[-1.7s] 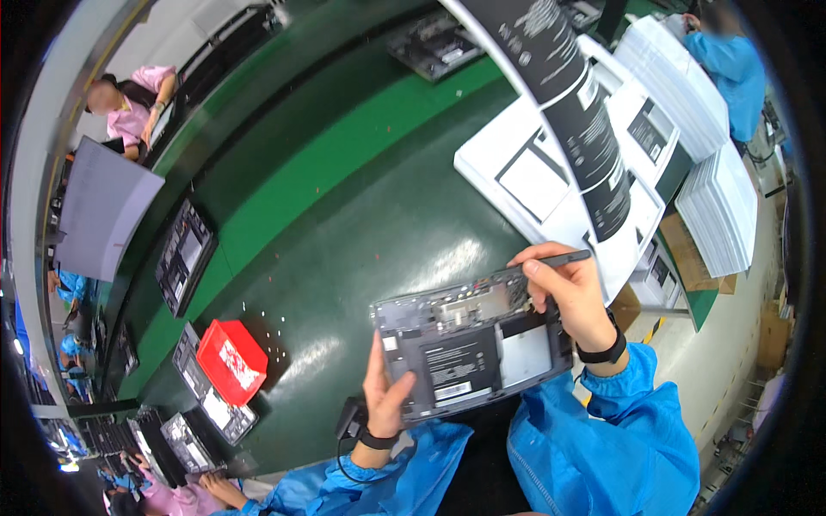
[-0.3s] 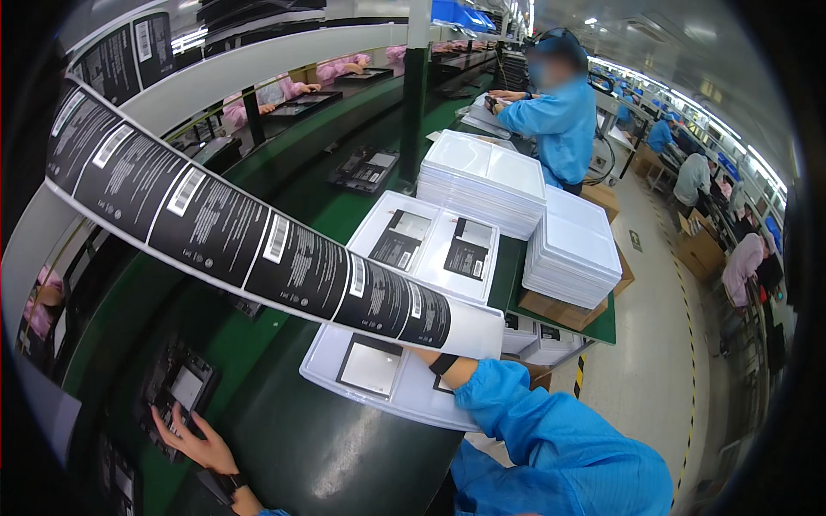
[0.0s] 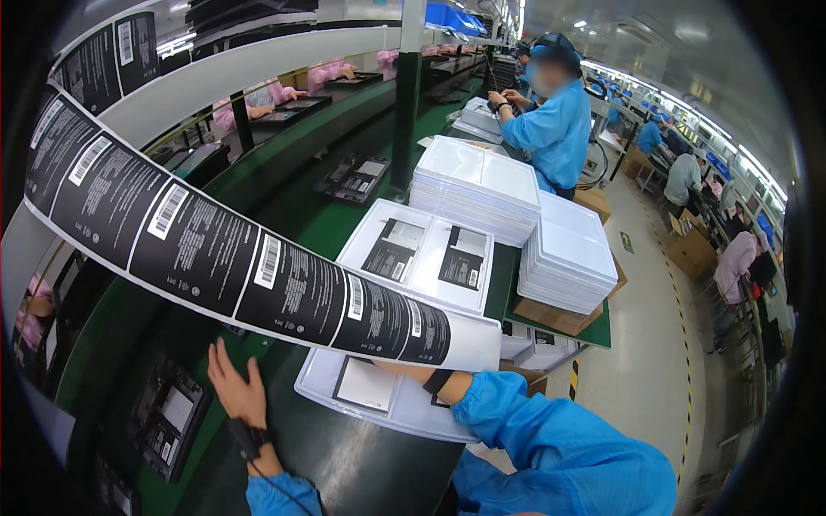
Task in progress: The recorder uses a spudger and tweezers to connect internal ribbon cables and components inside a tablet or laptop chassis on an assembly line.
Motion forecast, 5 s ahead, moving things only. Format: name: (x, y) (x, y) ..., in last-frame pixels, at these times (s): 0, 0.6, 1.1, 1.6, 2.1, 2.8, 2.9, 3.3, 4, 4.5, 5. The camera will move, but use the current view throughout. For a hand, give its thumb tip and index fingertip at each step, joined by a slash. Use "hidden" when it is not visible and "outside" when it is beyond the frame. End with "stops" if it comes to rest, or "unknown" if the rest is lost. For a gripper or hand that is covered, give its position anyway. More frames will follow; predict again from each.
open tablet chassis: (230, 328) (228, 333) (214, 324) (218, 321) (214, 318) (212, 316) (210, 320) (218, 363) (322, 487) (336, 490) (380, 511)
left hand: (243, 367)/(216, 347) (245, 332)/(215, 320) (235, 328)/(204, 316) (247, 327)/(196, 314) (247, 324)/(205, 314) (208, 323)/(201, 318) (195, 334)/(197, 330) (197, 402)/(200, 394) outside (304, 482)/(273, 465) (364, 508)/(330, 496)

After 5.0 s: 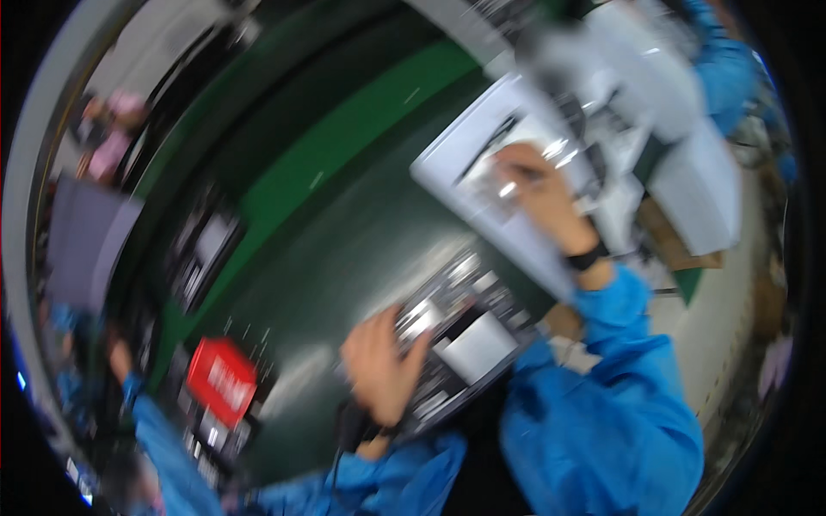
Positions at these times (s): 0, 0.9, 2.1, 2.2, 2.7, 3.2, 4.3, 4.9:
open tablet chassis: (445, 342) (451, 344) (448, 343) (443, 345) (416, 354) (425, 355) stops
black tweezers: (527, 172) (460, 328) (452, 336) (462, 329) (466, 323) (470, 318) (465, 312) (463, 321)
left hand: (423, 336)/(395, 309) (402, 328)/(401, 319) (396, 340)/(396, 328) (390, 343)/(389, 332) (227, 384)/(214, 376) (409, 337)/(402, 324) (411, 334)/(406, 322) (408, 349)/(410, 330)
right hand: (502, 173)/(492, 162) (437, 331)/(438, 312) (428, 343)/(426, 325) (438, 338)/(438, 323) (444, 331)/(445, 316) (450, 323)/(449, 312) (443, 317)/(442, 308) (442, 323)/(441, 309)

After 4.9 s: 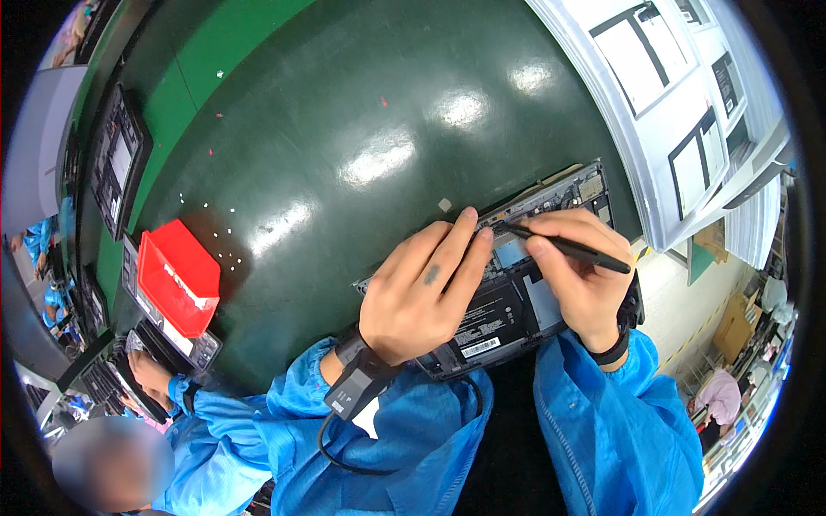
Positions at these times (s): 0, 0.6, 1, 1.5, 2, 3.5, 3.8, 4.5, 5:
open tablet chassis: (493, 273) (494, 279) (504, 268) (455, 194) (339, 59) outside stops
open tablet chassis: hidden hidden outside outside outside outside outside (432, 228) (479, 245)
black tweezers: (565, 246) (563, 247) (653, 263) (607, 238) outside outside outside (630, 2) (637, 149)
left hand: (463, 258)/(479, 234) (469, 260)/(483, 237) (335, 290)/(336, 275) (336, 258)/(320, 219) (246, 152)/(251, 114) outside outside (338, 294)/(328, 265) (319, 215)/(348, 210)
right hand: (531, 237)/(537, 218) (532, 241)/(535, 222) (616, 257)/(623, 236) (582, 261)/(577, 231) outside outside outside (603, 2)/outside (604, 146)/(599, 118)

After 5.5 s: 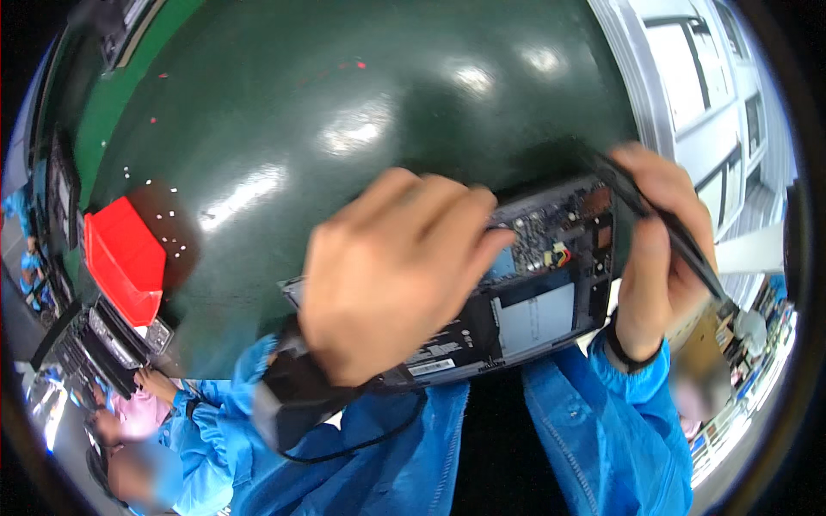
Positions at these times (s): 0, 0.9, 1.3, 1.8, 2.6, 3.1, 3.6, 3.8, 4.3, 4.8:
open tablet chassis: (478, 284) (488, 279) (483, 277) (475, 279) (454, 286) (454, 286) (463, 282) stops
black tweezers: (665, 226) (581, 298) (565, 300) (543, 292) (569, 291) (561, 277) (565, 272) (564, 269) stops
left hand: (484, 249)/(478, 199) (436, 277)/(460, 243) (424, 256)/(438, 229) (431, 257)/(436, 235) (296, 278)/(289, 268) (327, 314)/(319, 298) (439, 247)/(442, 227) (441, 247)/(441, 229) (436, 250)/(432, 230) (441, 252)/(434, 235)
right hand: (639, 232)/(634, 181) (517, 298)/(544, 258) (491, 297)/(517, 253) (482, 288)/(501, 253) (507, 291)/(524, 259) (510, 281)/(530, 247) (512, 264)/(522, 241) (518, 265)/(527, 243) (515, 260)/(523, 239) (507, 257)/(517, 232)

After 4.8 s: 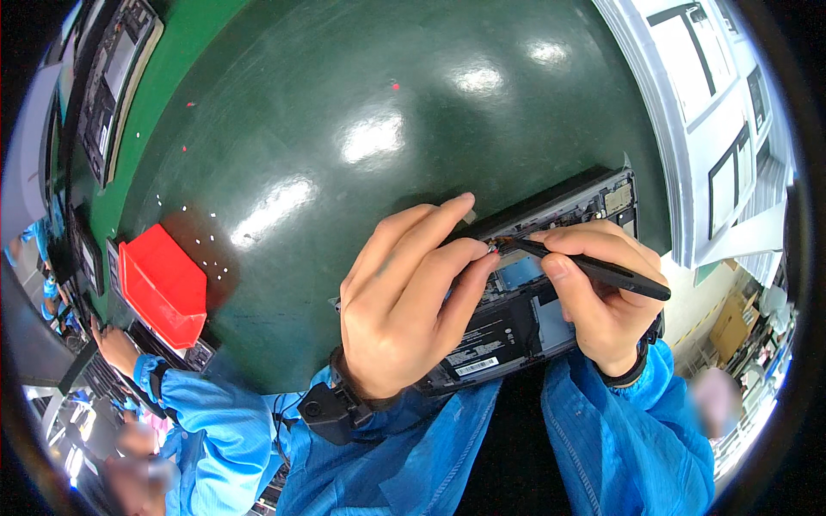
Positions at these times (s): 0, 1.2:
left hand: (477, 261)/(471, 245) (455, 272)/(484, 245)

